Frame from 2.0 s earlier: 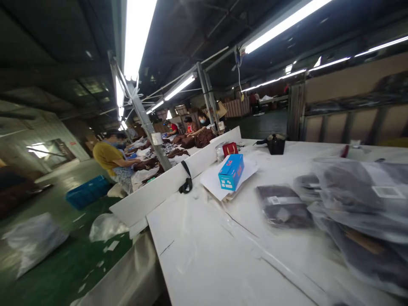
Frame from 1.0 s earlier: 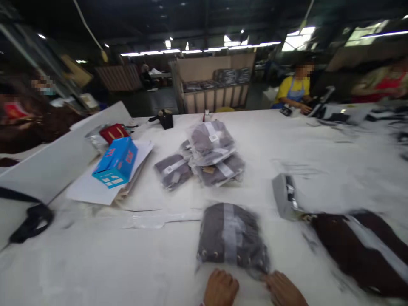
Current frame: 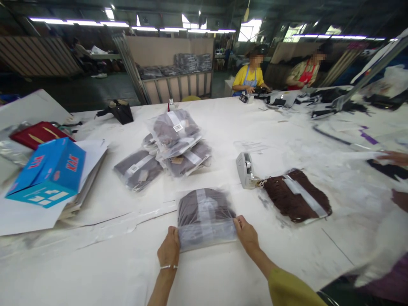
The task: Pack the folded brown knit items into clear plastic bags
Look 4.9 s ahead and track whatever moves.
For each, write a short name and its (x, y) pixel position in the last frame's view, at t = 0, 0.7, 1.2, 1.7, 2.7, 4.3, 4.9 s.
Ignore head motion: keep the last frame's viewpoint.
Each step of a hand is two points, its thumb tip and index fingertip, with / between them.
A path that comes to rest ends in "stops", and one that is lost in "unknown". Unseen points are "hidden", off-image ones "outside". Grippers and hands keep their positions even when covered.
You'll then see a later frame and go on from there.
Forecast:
left hand: (175, 229)/(175, 232) (205, 239)/(215, 225) (215, 242)/(215, 226) (216, 242)/(215, 225) (218, 246)/(215, 225) (215, 249)/(208, 231) (219, 254)/(211, 231)
right hand: (235, 219)/(235, 223) (259, 180)/(256, 180) (256, 171)/(255, 174) (253, 167)/(252, 170) (229, 221)/(230, 220) unknown

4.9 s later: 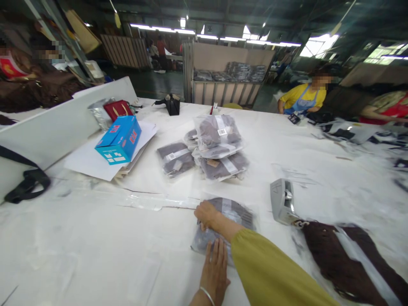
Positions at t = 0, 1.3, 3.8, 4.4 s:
bagged brown knit item: (223, 223) (196, 208) (160, 152) (160, 152)
folded brown knit item: (354, 263) hidden (335, 239) (221, 244)
left hand: (230, 276)/(227, 247) (176, 209)/(181, 196) (213, 249)/(212, 232) (212, 285)/(217, 283)

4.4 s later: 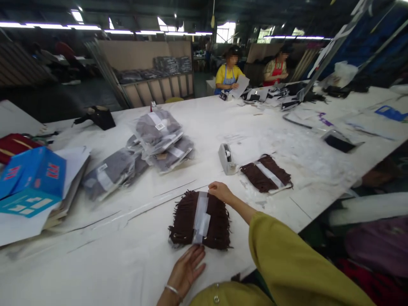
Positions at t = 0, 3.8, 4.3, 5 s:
folded brown knit item: (201, 219) hidden (210, 239) (210, 239)
clear plastic bag: hidden (229, 157) (214, 172) (201, 191)
left hand: (193, 250)/(198, 246) (207, 178)/(207, 179) (201, 186)/(202, 188) (180, 203)/(183, 197)
right hand: (211, 194)/(210, 191) (217, 150)/(219, 153) (205, 186)/(208, 188) (199, 209)/(195, 202)

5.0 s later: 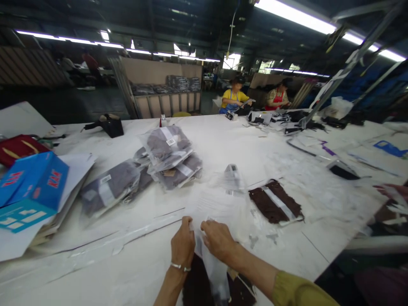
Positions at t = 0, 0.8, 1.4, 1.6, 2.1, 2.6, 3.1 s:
folded brown knit item: (215, 279) (215, 279) (215, 279) (215, 279) (215, 279) (216, 295) (216, 290)
clear plastic bag: (210, 217) (198, 215) (201, 202) (200, 202) (203, 217) (208, 246) (208, 239)
left hand: (187, 228)/(191, 222) (172, 233)/(170, 244) unknown
right hand: (208, 238)/(204, 229) (222, 217)/(224, 222) (227, 206)/(229, 207) (222, 211)/(223, 209) (228, 234)/(228, 236) (242, 255)/(237, 250) (240, 247)/(240, 249)

